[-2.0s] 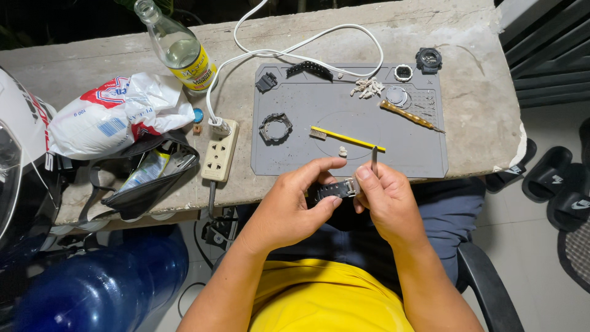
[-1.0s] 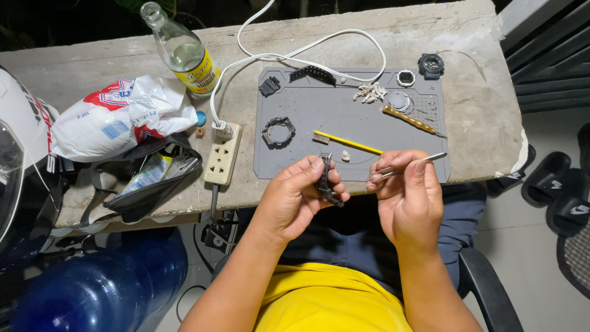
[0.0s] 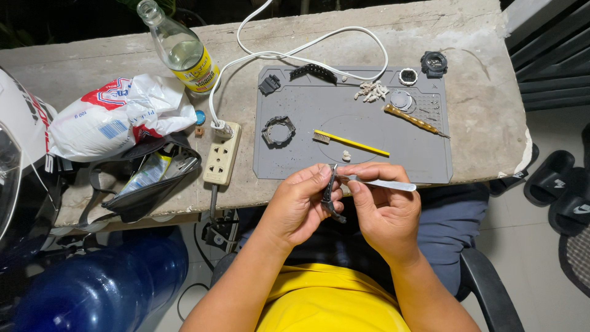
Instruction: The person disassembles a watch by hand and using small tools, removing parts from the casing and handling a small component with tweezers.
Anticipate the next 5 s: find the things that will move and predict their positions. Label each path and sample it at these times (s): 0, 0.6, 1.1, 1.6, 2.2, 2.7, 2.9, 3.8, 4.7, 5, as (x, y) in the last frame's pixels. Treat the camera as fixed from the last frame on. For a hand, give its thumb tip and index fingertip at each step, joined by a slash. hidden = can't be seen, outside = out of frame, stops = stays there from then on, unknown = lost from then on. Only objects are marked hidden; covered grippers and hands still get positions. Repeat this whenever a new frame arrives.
black watch strap with buckle end: (328, 200) (329, 203) (327, 202) (322, 200) (325, 195) (328, 190) (330, 191) (335, 189) (334, 199) (332, 202)
metal tweezers: (378, 184) (377, 188) (374, 189) (372, 194) (378, 190) (385, 173) (370, 183) (390, 178) stops
silver watch buckle: (335, 170) (334, 172) (332, 172) (330, 168) (335, 169) (338, 179) (343, 183) (352, 181) (353, 190) (353, 191)
left hand: (330, 167)/(334, 176) (331, 167)/(339, 174) (330, 168)/(338, 178) (332, 170)/(339, 179) (339, 171)/(346, 178) (335, 196)/(336, 166) (336, 198)/(338, 150) (344, 193)/(343, 175) (350, 197)/(345, 189) (352, 198)/(349, 193)
right hand: (352, 178)/(361, 177) (346, 180)/(356, 182) (342, 181)/(352, 183) (342, 183)/(349, 186) (347, 183)/(353, 184) (373, 170)/(360, 170) (347, 182)/(340, 173) (359, 184)/(357, 169) (359, 192)/(359, 177) (360, 192)/(360, 179)

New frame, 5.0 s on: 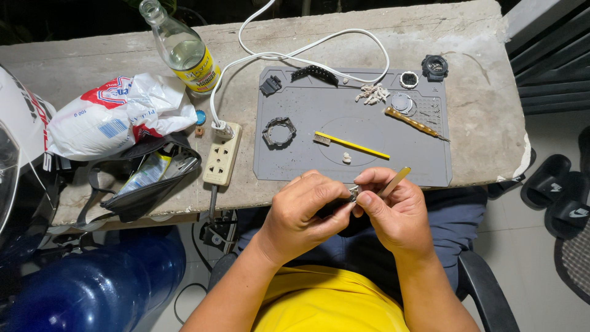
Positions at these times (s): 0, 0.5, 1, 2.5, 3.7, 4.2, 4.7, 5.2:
black watch strap with buckle end: (334, 204) (329, 195) (328, 190) (327, 187) (368, 161) (367, 162) (317, 152) (278, 146)
metal tweezers: (393, 184) (390, 189) (387, 181) (386, 177) (380, 186) (370, 188) (355, 186) (338, 183)
silver watch buckle: (355, 193) (352, 195) (350, 191) (349, 187) (347, 177) (342, 175) (311, 172) (282, 171)
left hand: (355, 200)/(351, 195) (349, 199)/(345, 193) (350, 198)/(341, 186) (349, 198)/(340, 180) (336, 175)/(343, 171) (334, 172)/(339, 167) (303, 169)/(304, 166) (276, 175)/(276, 160)
right hand: (361, 194)/(362, 181) (359, 197)/(354, 183) (357, 190)/(349, 178) (355, 188)/(350, 176) (348, 181)/(349, 176) (344, 181)/(345, 176) (310, 200)/(308, 174) (333, 183)/(313, 169)

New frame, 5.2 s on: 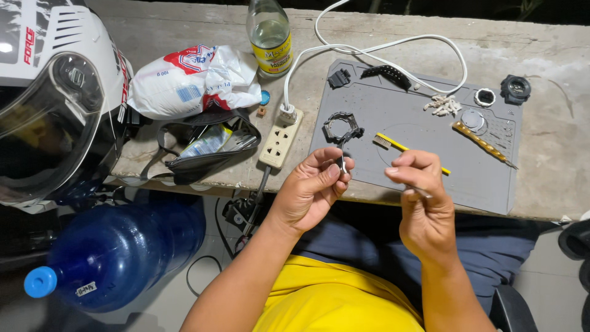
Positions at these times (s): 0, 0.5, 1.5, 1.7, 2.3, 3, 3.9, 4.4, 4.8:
black watch strap with buckle end: (345, 140) (353, 150) (350, 144) (359, 151) (372, 171) stops
metal tweezers: (415, 189) (407, 183) (424, 174) (419, 174) (410, 176) (408, 177) (408, 179) (406, 183) (406, 184)
silver watch buckle: (343, 166) (354, 174) (370, 169) (371, 170) (376, 172) stops
left hand: (336, 168)/(340, 154) (349, 173)/(347, 160) (367, 173)/(369, 155) (365, 179)/(378, 173) (372, 177)/(369, 175) stops
right hand: (411, 187)/(387, 170) (380, 178)/(391, 175) (400, 172)/(405, 167) (398, 172)/(402, 166) (389, 174)/(398, 169) (388, 173)/(394, 171) (390, 172)/(395, 174) (388, 172)/(391, 178) (388, 173)/(389, 179)

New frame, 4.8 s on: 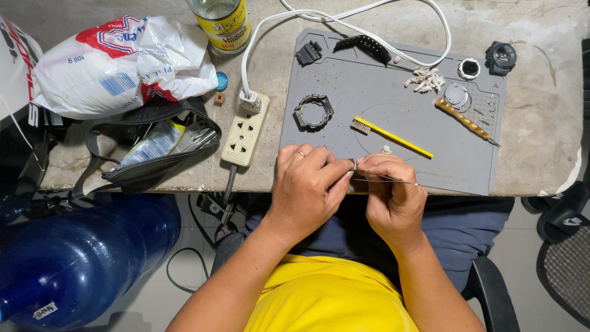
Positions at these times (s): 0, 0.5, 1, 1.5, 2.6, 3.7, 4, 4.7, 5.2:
black watch strap with buckle end: (349, 167) (351, 167) hidden hidden (351, 169) (358, 168) (355, 168) (344, 160) (336, 155)
metal tweezers: (387, 179) (384, 180) (386, 180) (387, 173) (407, 159) (457, 144) (467, 149) (452, 148) (444, 162)
silver watch buckle: (355, 164) (355, 165) (356, 165) hidden (359, 170) (377, 163) (376, 163) (371, 158) (362, 160)
left hand: (348, 171)/(347, 170) (350, 172)/(350, 169) (350, 173)/(352, 171) (353, 174)/(355, 170) (356, 174)/(357, 168) (372, 171)/(373, 167) (370, 170)/(371, 167) (360, 159)/(362, 155) (350, 153)/(349, 146)
right hand: (367, 167)/(369, 174) (367, 166)/(366, 174) (369, 166)/(366, 173) (374, 162)/(371, 169) (393, 161)/(390, 157) (452, 166)/(450, 157) (450, 161)/(453, 153) (466, 168)/(462, 162) (414, 176)/(416, 162)

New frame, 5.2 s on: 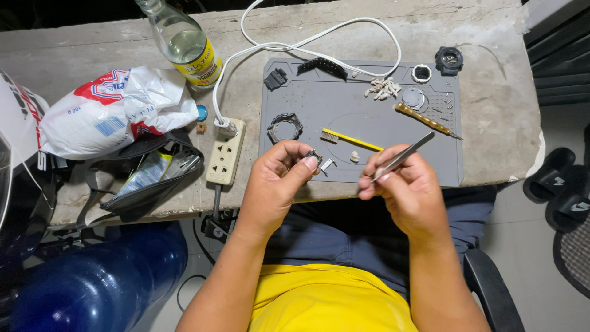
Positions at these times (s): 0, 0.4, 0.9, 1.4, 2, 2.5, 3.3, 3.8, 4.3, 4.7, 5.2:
black watch strap with buckle end: (302, 163) (303, 172) (304, 173) (310, 173) (316, 167) (307, 162) (313, 169) (316, 167) (314, 164) (314, 165) (319, 169)
metal tweezers: (402, 158) (372, 151) (353, 161) (351, 160) (355, 155) (361, 154) (348, 165) (351, 161) stops
silver watch buckle: (325, 165) (325, 163) (322, 168) (320, 168) (316, 168) (313, 167) (319, 165) (322, 162) stops
left hand: (314, 159)/(313, 154) (320, 165)/(323, 159) (319, 167)/(326, 164) (318, 161)/(328, 157) (322, 174)/(329, 156) (313, 172)/(318, 153) (320, 173)/(321, 154) (326, 171)/(324, 151) (326, 168)/(321, 148) (326, 169)/(319, 149) (333, 177)/(322, 153)
right hand: (378, 174)/(378, 161) (354, 162)/(351, 147) (337, 164)/(333, 171) (335, 164)/(332, 171) (340, 162)/(338, 167) (348, 156)/(342, 159) (334, 170)/(329, 168) (339, 165)/(335, 166) (339, 166)/(337, 166) (338, 165)/(337, 164) (342, 164)/(341, 166)

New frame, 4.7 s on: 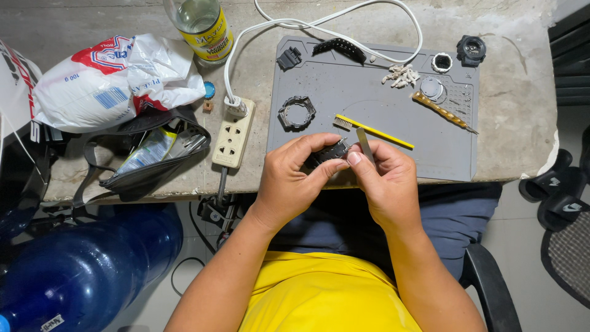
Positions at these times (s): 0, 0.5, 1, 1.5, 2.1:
black watch strap with buckle end: (329, 153) (333, 157) (323, 149) (316, 146) (320, 157)
metal tweezers: (366, 149) (367, 148) (367, 149) (370, 152) (372, 161)
left hand: (344, 158)/(338, 136) (350, 166)/(340, 140) (334, 150)/(329, 135) (327, 145)/(322, 133) (333, 158)/(332, 145)
right hand: (352, 154)/(351, 153) (355, 153)/(354, 155) (351, 153)/(349, 155) (357, 158)/(355, 159) (369, 166)/(372, 164)

